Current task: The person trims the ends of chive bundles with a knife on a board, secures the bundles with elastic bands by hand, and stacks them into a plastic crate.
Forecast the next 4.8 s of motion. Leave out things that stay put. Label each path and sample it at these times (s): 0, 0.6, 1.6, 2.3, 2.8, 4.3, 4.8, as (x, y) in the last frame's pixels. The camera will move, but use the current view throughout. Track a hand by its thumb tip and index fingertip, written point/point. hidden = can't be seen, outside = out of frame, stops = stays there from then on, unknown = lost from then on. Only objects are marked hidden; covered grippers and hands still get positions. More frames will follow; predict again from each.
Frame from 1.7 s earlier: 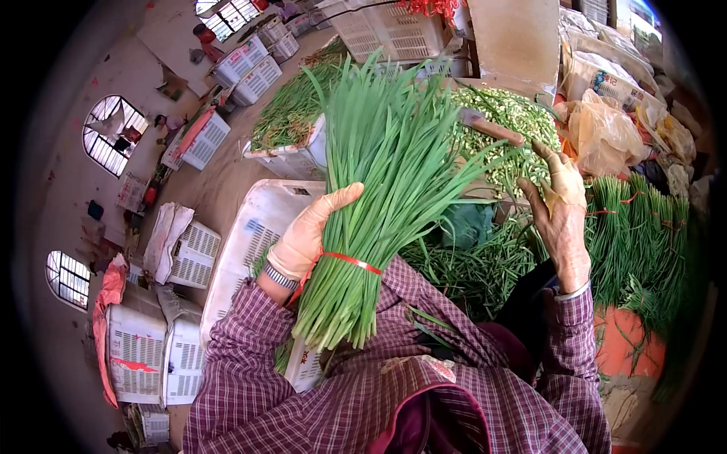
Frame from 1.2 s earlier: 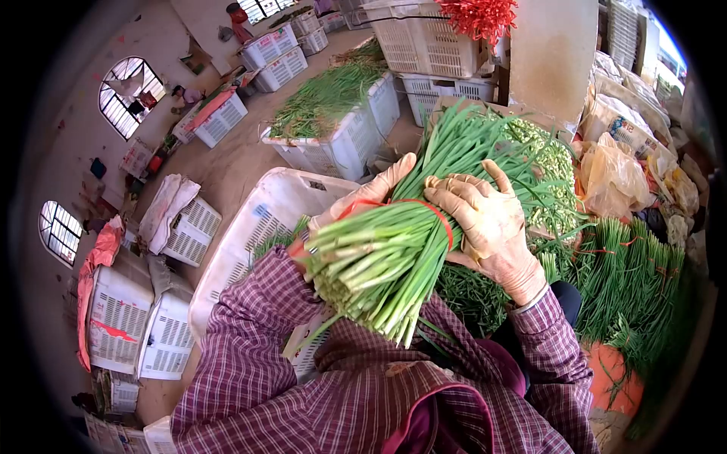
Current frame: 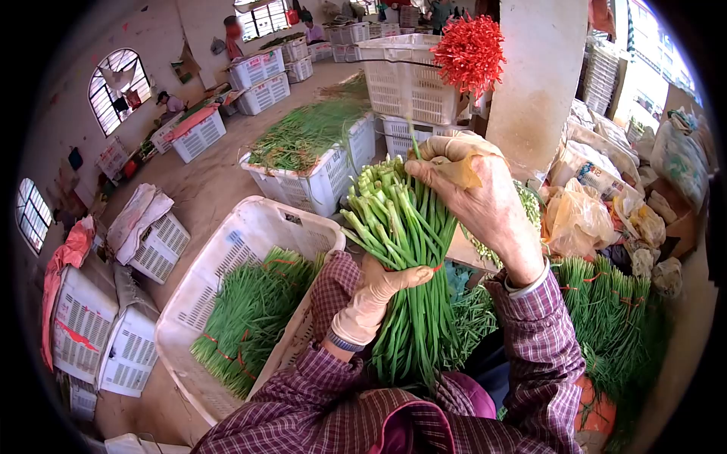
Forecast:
large chive bundle with red tie: (413, 263) (399, 269) (415, 291) (413, 292) (415, 291) (420, 296) (422, 299)
left hand: (425, 272)/(418, 236) (392, 273)/(408, 243) (431, 306)/(425, 259) (442, 294)/(417, 246) (440, 292)/(414, 244) (449, 296)/(425, 249) (442, 291)/(435, 256)
right hand: (413, 171)/(426, 162) (499, 173)/(517, 135) (429, 242)/(448, 185) (429, 229)/(427, 216) (428, 220)/(429, 207) (418, 235)/(428, 229) (435, 242)/(443, 237)

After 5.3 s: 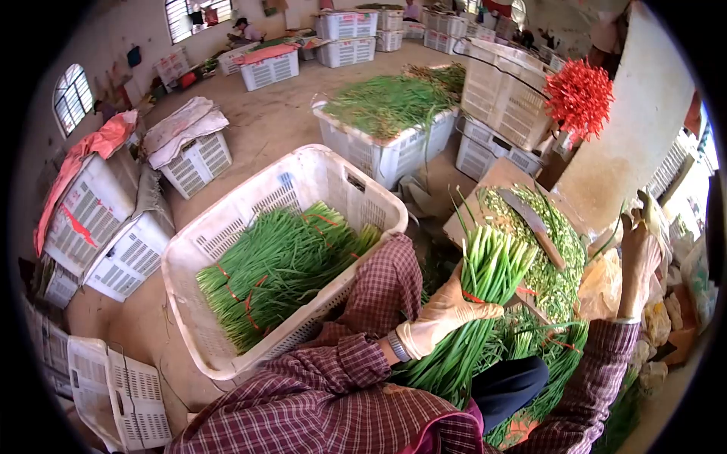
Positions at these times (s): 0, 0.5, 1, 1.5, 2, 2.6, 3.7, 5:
large chive bundle with red tie: (475, 306) (468, 320) (462, 315) (448, 321) (450, 303) (469, 309) (482, 320) (465, 294)
left hand: (495, 312)/(482, 256) (477, 318)/(478, 280) (475, 306)/(465, 263) (479, 302)/(450, 246) (470, 305)/(472, 275) (448, 302)/(459, 284) (482, 320)/(481, 287) (481, 273)/(475, 250)
right hand: (627, 213)/(638, 196) (467, 273)/(469, 265) (459, 275)/(457, 263) (455, 260)/(456, 251) (606, 163)/(612, 144) (493, 299)/(490, 275) (508, 263)/(516, 247) (444, 318)/(489, 259)

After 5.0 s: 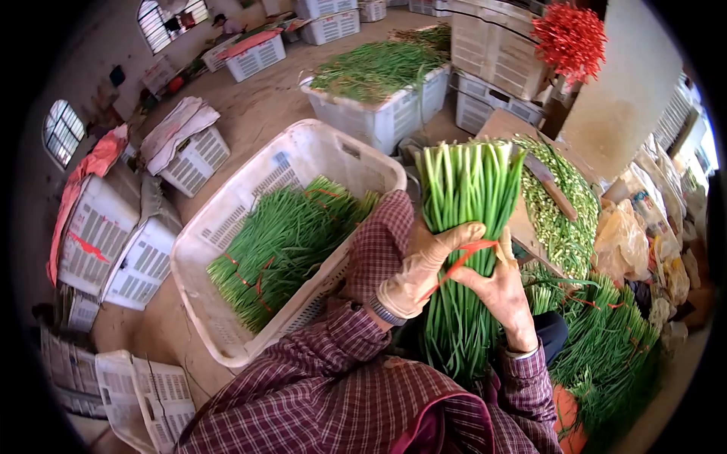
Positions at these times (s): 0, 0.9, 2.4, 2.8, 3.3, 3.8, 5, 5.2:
large chive bundle with red tie: (466, 250) (247, 136) hidden hidden hidden hidden hidden hidden
long chive bundle with red tie: (577, 318) (577, 318) (577, 318) (588, 313) (591, 336) (617, 337) (484, 174) (490, 178)
left hand: (479, 224)/(472, 200) (227, 104)/(234, 86) (414, 204)/(401, 177) (364, 174)/(350, 164) (533, 184)/(529, 174) (617, 298)/(619, 266) (506, 187)/(518, 154) (516, 205)/(527, 149)
right hand: (447, 278)/(490, 210) (388, 235)/(393, 169) (564, 355)/(574, 353) (584, 319)/(604, 322) (593, 342)/(588, 340) (615, 351)/(615, 336) (570, 209)/(574, 207) (553, 193)/(557, 194)

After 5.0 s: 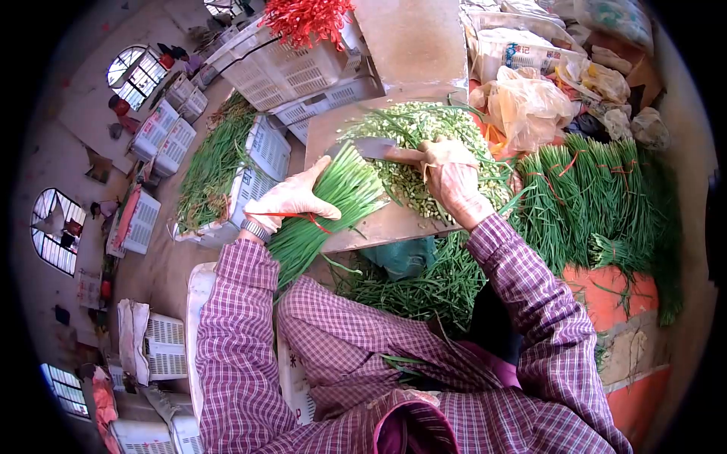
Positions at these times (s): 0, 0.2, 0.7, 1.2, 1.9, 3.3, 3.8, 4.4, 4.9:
long chive bundle with red tie: (318, 216) (324, 215) (299, 227) (295, 230) (299, 230) (626, 341) (586, 357) (586, 357) hidden
knife with wooden handle: (392, 151) (391, 150) (410, 159) (402, 200) (403, 196) (384, 197) stops
left hand: (337, 217)/(332, 165) (360, 223)/(335, 152) (369, 216)/(348, 177) (367, 210)/(351, 183) (371, 206)/(357, 186) (579, 377)/(605, 387) (529, 293)/(543, 267) (488, 267)/(491, 251) (551, 272)/(580, 232)
right hand: (424, 162)/(428, 155) (401, 158)/(408, 153) (432, 198)/(433, 187) (424, 242)/(430, 228) (419, 219)/(426, 216) (620, 357)/(610, 346) (605, 318)/(603, 328) (603, 242)/(612, 259) (623, 290)/(608, 284)

